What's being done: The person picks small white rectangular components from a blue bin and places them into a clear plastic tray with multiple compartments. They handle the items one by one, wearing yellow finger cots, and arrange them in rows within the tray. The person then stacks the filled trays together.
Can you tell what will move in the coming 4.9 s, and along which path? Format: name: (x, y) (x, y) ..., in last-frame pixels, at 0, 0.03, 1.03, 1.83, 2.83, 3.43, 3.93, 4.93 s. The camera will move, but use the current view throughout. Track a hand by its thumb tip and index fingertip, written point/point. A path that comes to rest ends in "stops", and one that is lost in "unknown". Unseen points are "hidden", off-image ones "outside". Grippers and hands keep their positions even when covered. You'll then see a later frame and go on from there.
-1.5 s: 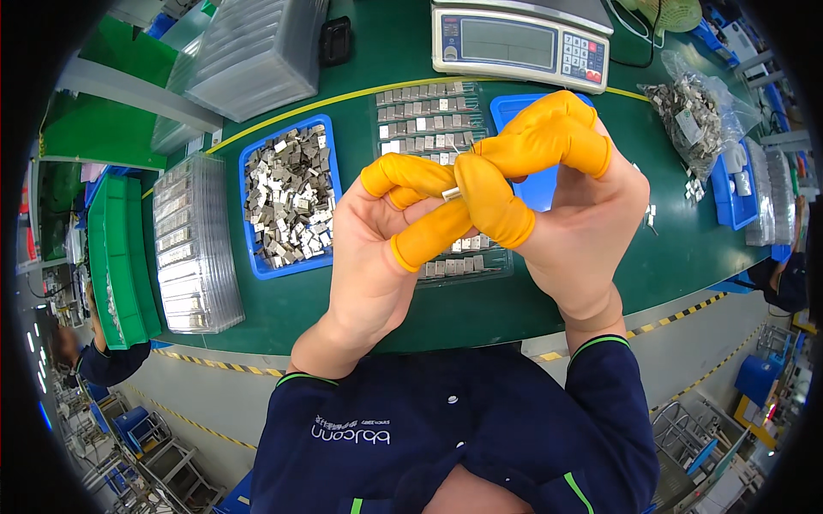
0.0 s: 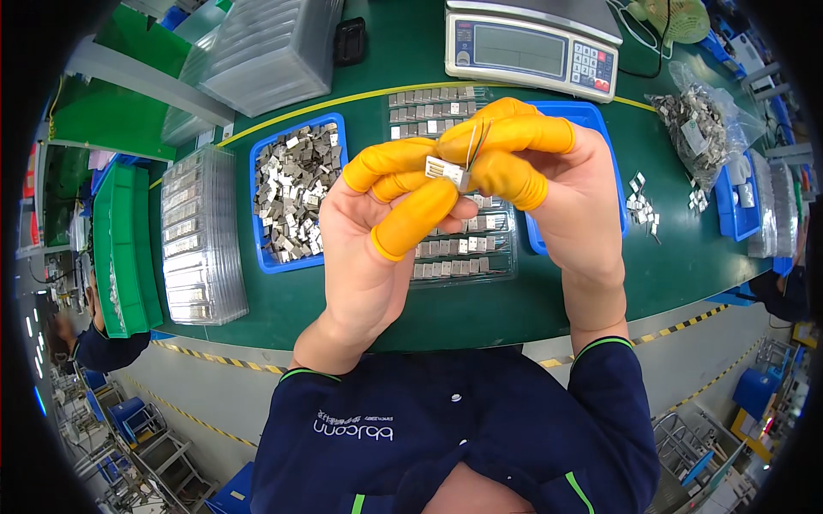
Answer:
small white and silver connector: (446, 171) (445, 171) (435, 168) (431, 166) (451, 162) (399, 235) (509, 270) (427, 257)
small white and silver connector: hidden hidden hidden hidden hidden hidden (324, 234) (383, 253)
left hand: (426, 202)/(425, 147) (423, 202)/(424, 144) (423, 197)/(415, 138) (415, 193)/(413, 135) (441, 188)/(437, 135) (399, 271)/(391, 225) (323, 247)/(312, 232) (374, 264)/(372, 244)
right hand: (476, 169)/(465, 141) (475, 173)/(464, 144) (478, 175)/(471, 142) (472, 176)/(467, 145) (481, 175)/(494, 154) (442, 278)/(425, 257) (516, 277)/(518, 264) (445, 265)/(447, 250)

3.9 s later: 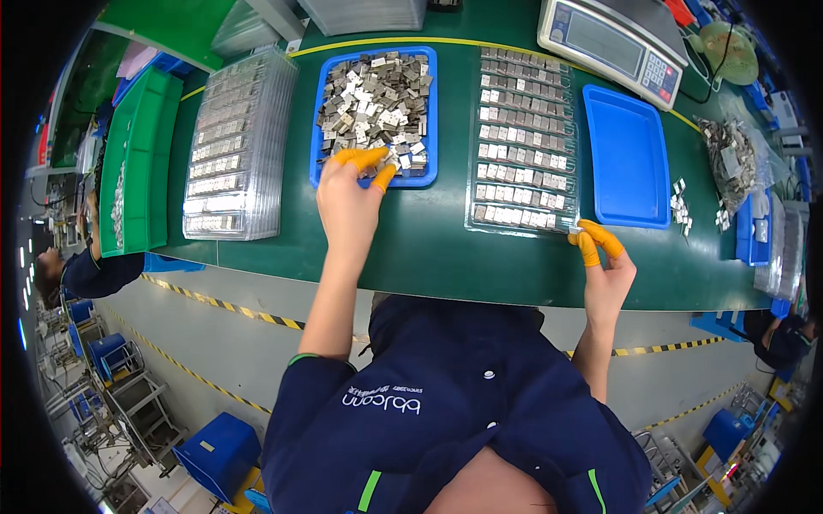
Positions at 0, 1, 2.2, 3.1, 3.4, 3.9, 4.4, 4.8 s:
small white and silver connector: (575, 230) (510, 196) (515, 205) (536, 288) (556, 242) (567, 219) (552, 223) (551, 222)
small white and silver connector: (392, 158) (463, 184) (508, 207) (543, 231) (554, 239) (541, 218) hidden hidden
left hand: (388, 171)/(380, 153) (453, 192)/(452, 174) (504, 218)/(506, 200) (521, 283)/(539, 272) (546, 250)/(550, 231) (548, 231)/(550, 206) (537, 265)/(550, 228) (539, 268)/(545, 229)
right hand: (581, 238)/(583, 226) (528, 207)/(531, 193) (527, 229)/(535, 210) (538, 291)/(537, 280) (572, 258)/(578, 234) (583, 240)/(589, 228) (576, 242)/(576, 231) (576, 245)/(572, 233)

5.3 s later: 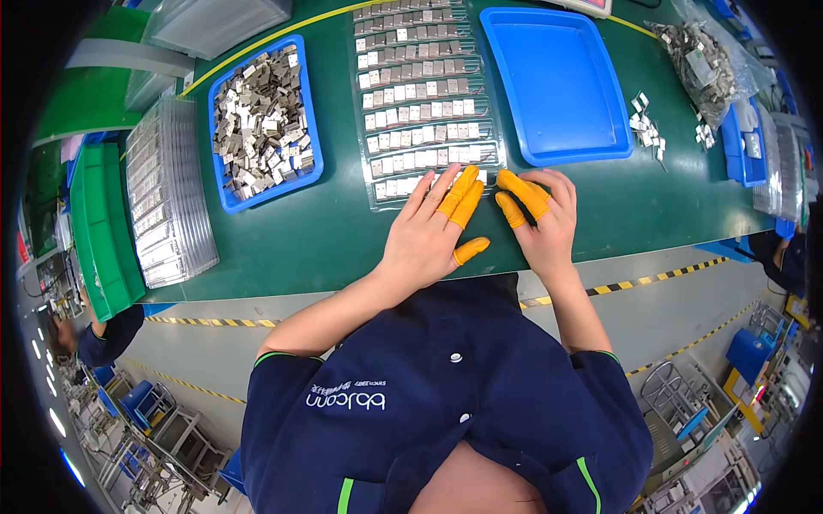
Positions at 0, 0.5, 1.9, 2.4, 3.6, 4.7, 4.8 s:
left hand: (478, 239)/(476, 187) (415, 233)/(392, 192) (462, 208)/(426, 156) (386, 223)/(358, 189) outside unknown
right hand: (510, 200)/(513, 180) (495, 203)/(496, 184) (508, 192)/(512, 173) (506, 196)/(511, 170) (391, 17)/outside outside outside

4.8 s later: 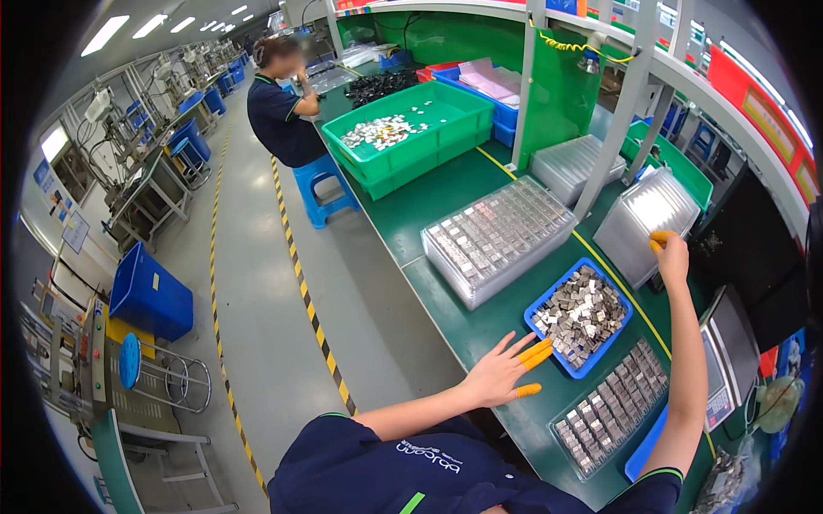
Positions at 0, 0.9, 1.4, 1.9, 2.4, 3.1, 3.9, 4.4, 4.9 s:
clear compartment tray of connectors: (613, 407) (613, 407) (613, 407) (613, 407) (613, 407) (613, 407) (584, 411) (577, 415) (545, 423)
clear plastic tray lid: (661, 208) (675, 206) (698, 362) (614, 400) (615, 407) (610, 412) (584, 411) (578, 416) (547, 423)
left hand: (540, 385)/(550, 347) (537, 384)/(544, 341) (541, 362)/(553, 331) (554, 416)/(563, 388) (551, 430)/(562, 398) (547, 432)/(561, 397) (529, 407)/(533, 380) (518, 404)/(520, 385) (494, 377)/(478, 368)
right hand: (653, 245)/(657, 236) (726, 229)/(726, 223) (783, 316)/(781, 312) (676, 346)/(675, 348) (670, 356)/(673, 367) (637, 357)/(651, 346) (635, 376)/(653, 366) (636, 395)/(651, 372) (605, 444)/(627, 430)

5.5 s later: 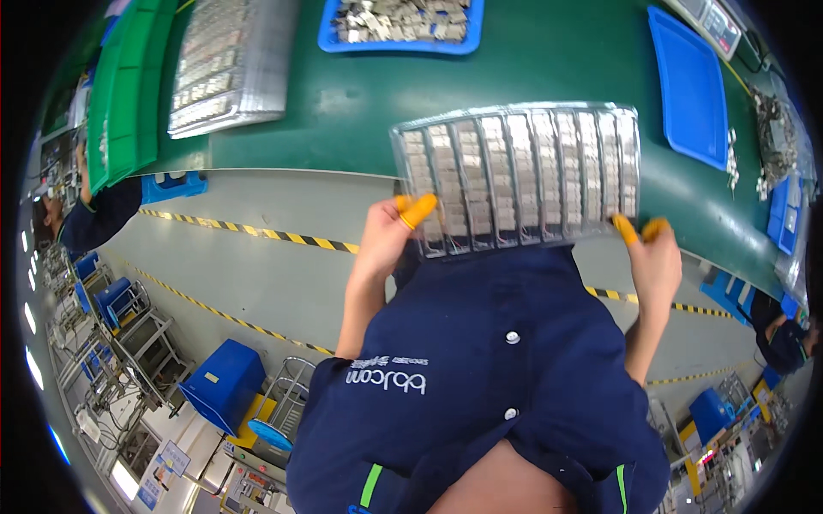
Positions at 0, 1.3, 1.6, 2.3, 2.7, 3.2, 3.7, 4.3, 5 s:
clear compartment tray of connectors: (521, 176) (242, 47) (230, 43) (228, 31) (236, 28) (229, 34) stops
clear plastic tray lid: (521, 176) (241, 47) (230, 43) (229, 31) (236, 28) (229, 34) stops
left hand: (430, 203)/(434, 209) (228, 141)/(242, 136) (224, 127)/(210, 140) (193, 127)/(186, 120) (183, 152)/(177, 136) (176, 160)/(174, 135) (179, 153)/(178, 128) stops
right hand: (624, 223)/(652, 240) outside outside outside outside outside outside outside outside

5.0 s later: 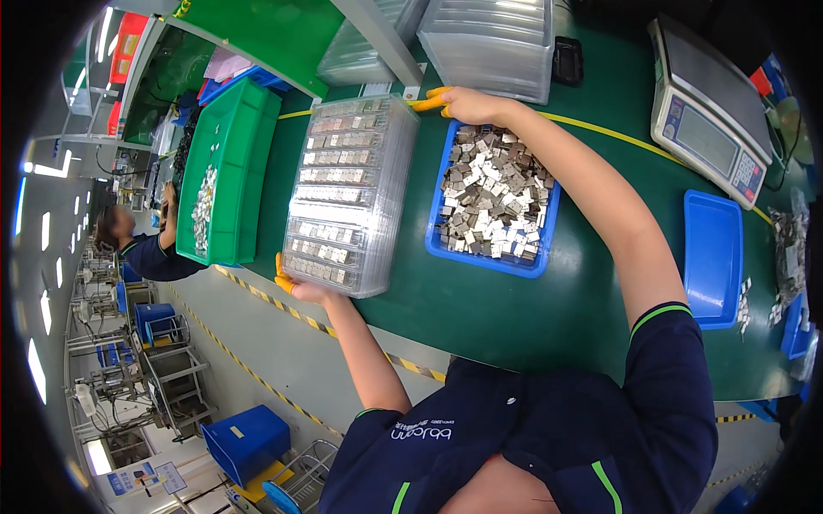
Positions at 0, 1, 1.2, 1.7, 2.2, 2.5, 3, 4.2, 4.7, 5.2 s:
left hand: (282, 275)/(282, 248) (285, 272)/(283, 248) (283, 274)/(283, 247) (284, 272)/(284, 246) (291, 262)/(288, 247) (292, 272)/(286, 257) (388, 266)/(325, 278) (393, 305)/(358, 285) (390, 311)/(364, 287) (384, 319)/(368, 290)
right hand: (448, 115)/(430, 105) (451, 121)/(421, 105) (452, 124)/(417, 102) (456, 124)/(418, 100) (440, 93)/(426, 73) (298, 157)/(305, 112) (291, 174)/(311, 161) (282, 176)/(295, 164) (282, 173)/(294, 156) (280, 172)/(292, 154)

